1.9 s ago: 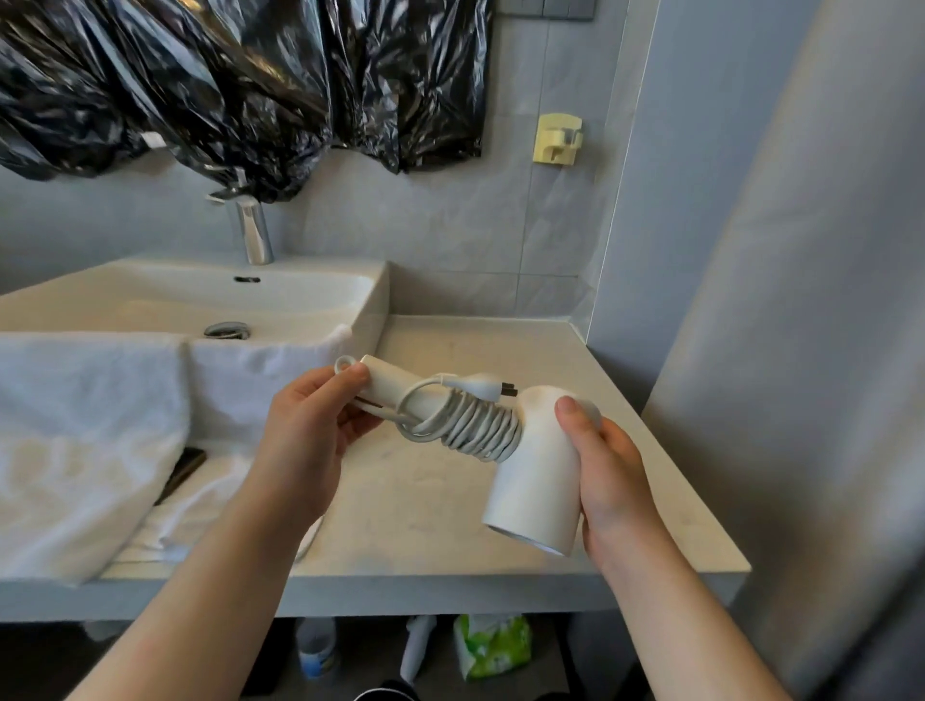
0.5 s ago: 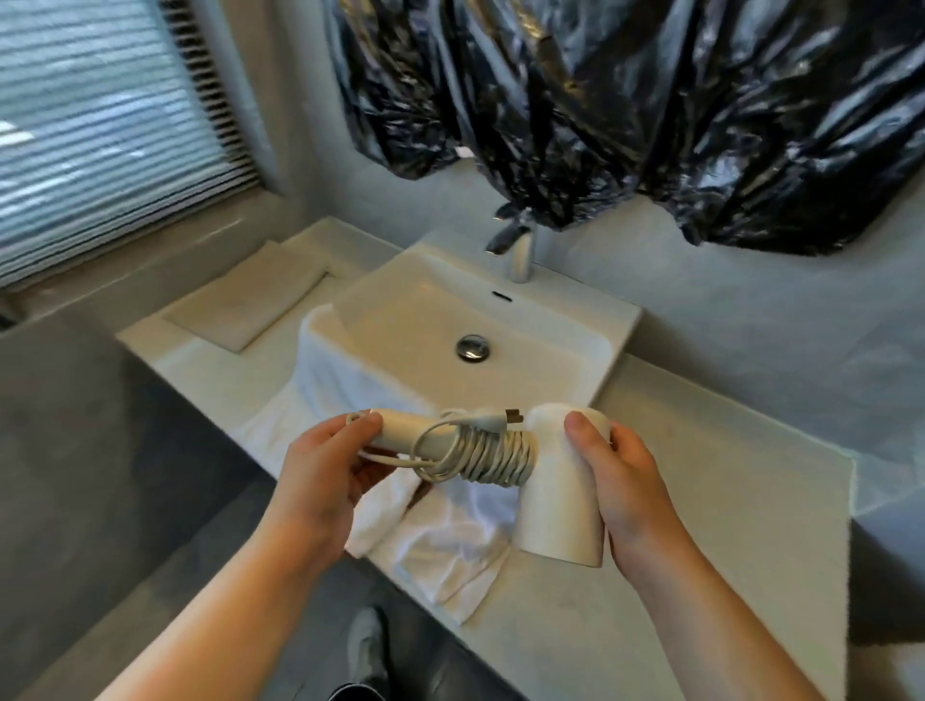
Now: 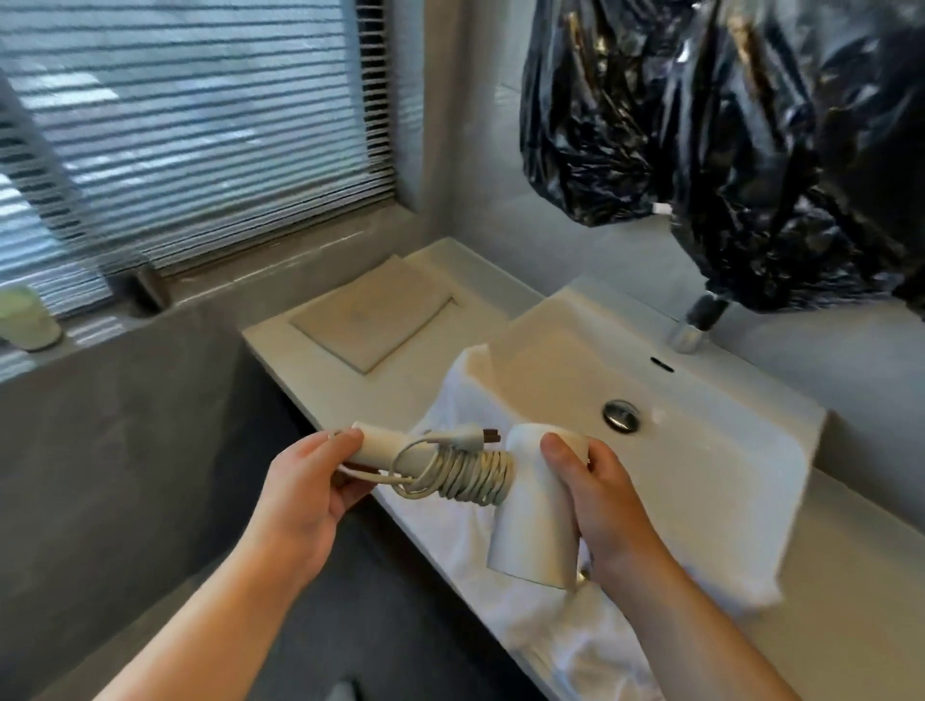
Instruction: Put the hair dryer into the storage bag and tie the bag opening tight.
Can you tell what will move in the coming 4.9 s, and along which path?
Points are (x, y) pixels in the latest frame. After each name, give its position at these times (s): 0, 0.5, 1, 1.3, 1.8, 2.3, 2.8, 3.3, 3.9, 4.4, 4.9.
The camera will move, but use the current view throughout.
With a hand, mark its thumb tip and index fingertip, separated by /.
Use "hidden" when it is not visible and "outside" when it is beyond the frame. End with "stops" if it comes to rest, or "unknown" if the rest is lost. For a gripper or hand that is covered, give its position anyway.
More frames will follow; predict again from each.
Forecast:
white hair dryer with wrapped cord: (494, 478) (339, 376) (398, 310) (442, 287) (464, 282) (474, 292) (485, 297) (440, 315) (397, 344) (378, 358) (381, 358)
beige drawstring storage bag: (373, 314) (373, 314) (373, 314) (373, 314) (383, 305) (376, 300) (375, 308) (360, 287) (350, 287) (356, 306) (356, 302)
left hand: (355, 435)/(369, 439) (229, 342)/(246, 344) (318, 277)/(328, 283) (360, 243)/(382, 262) (395, 337)/(407, 319) (394, 313)/(386, 322) (428, 340)/(421, 347) (377, 296)/(367, 304) (371, 318)/(380, 319) (353, 350)/(366, 338) (374, 364)/(368, 353)
right hand: (540, 437)/(547, 442) (371, 351)/(390, 360) (427, 295)/(428, 310) (468, 275)/(468, 290) (487, 266)/(490, 296) (496, 279)/(501, 298) (508, 291)/(506, 304) (463, 309)/(475, 319) (411, 332)/(423, 354) (393, 331)/(401, 363) (395, 340)/(404, 337)

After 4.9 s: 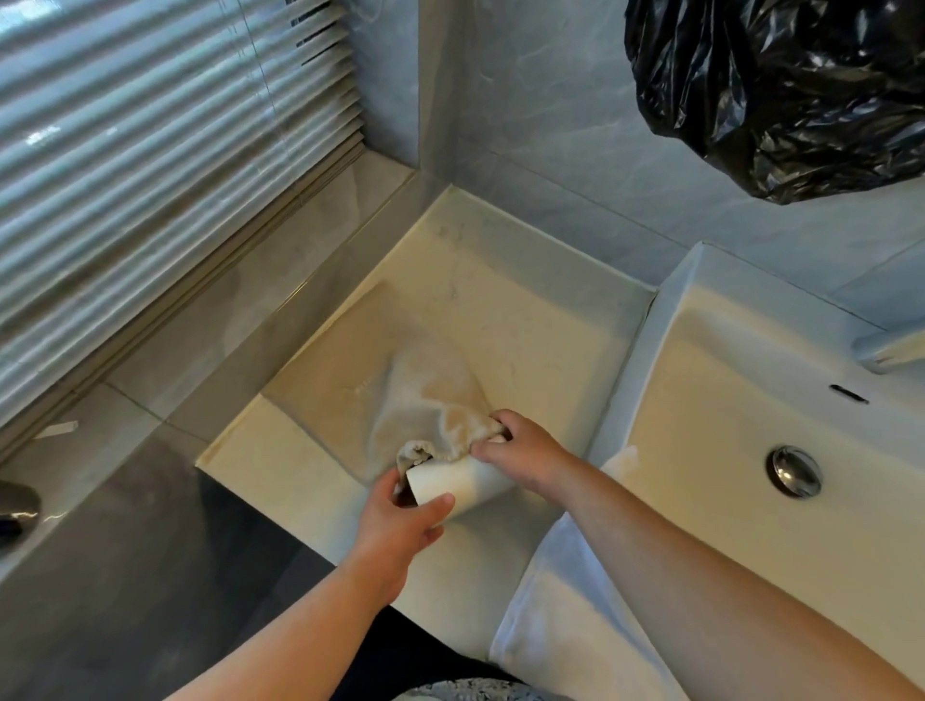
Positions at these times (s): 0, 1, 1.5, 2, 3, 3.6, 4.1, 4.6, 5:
white hair dryer with wrapped cord: (455, 481) (459, 491) (457, 472) (474, 472) hidden hidden hidden hidden hidden
beige drawstring storage bag: (383, 390) (475, 375) (473, 375) (471, 373) (473, 373) (459, 370) (456, 367) (457, 368) (468, 365)
left hand: (450, 499)/(425, 467) (418, 446)/(428, 450) (405, 484)/(387, 450) (471, 478)/(451, 419) (375, 454)/(379, 437) (337, 394)/(330, 406) (306, 366)/(305, 377) (395, 358)/(401, 328) (464, 363)/(470, 310)
right hand: (471, 450)/(474, 427) (469, 525)/(503, 455) (455, 506)/(501, 437) (487, 476)/(505, 455) (511, 495)/(509, 499) (511, 496)/(513, 516) (568, 543)/(561, 587) (442, 479)/(438, 492) (456, 443)/(456, 440)

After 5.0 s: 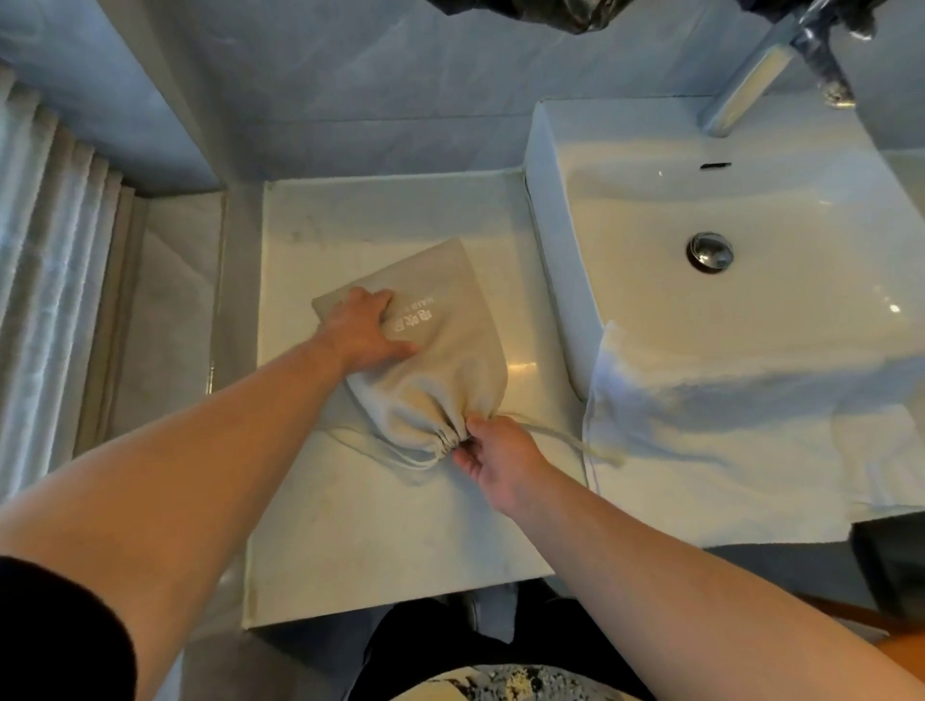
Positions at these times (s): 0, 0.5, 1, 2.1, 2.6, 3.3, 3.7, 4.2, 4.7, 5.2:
beige drawstring storage bag: (422, 347) (469, 399) (504, 448) outside outside outside outside outside outside outside
left hand: (420, 349)/(386, 297) (437, 348)/(422, 349) (430, 396)/(433, 402) outside/(902, 419) outside outside outside outside (901, 200)/(905, 202) (882, 177)/(841, 181)
right hand: (464, 420)/(460, 417) (542, 412)/(529, 425) (599, 459)/(571, 461) outside outside outside outside outside outside outside

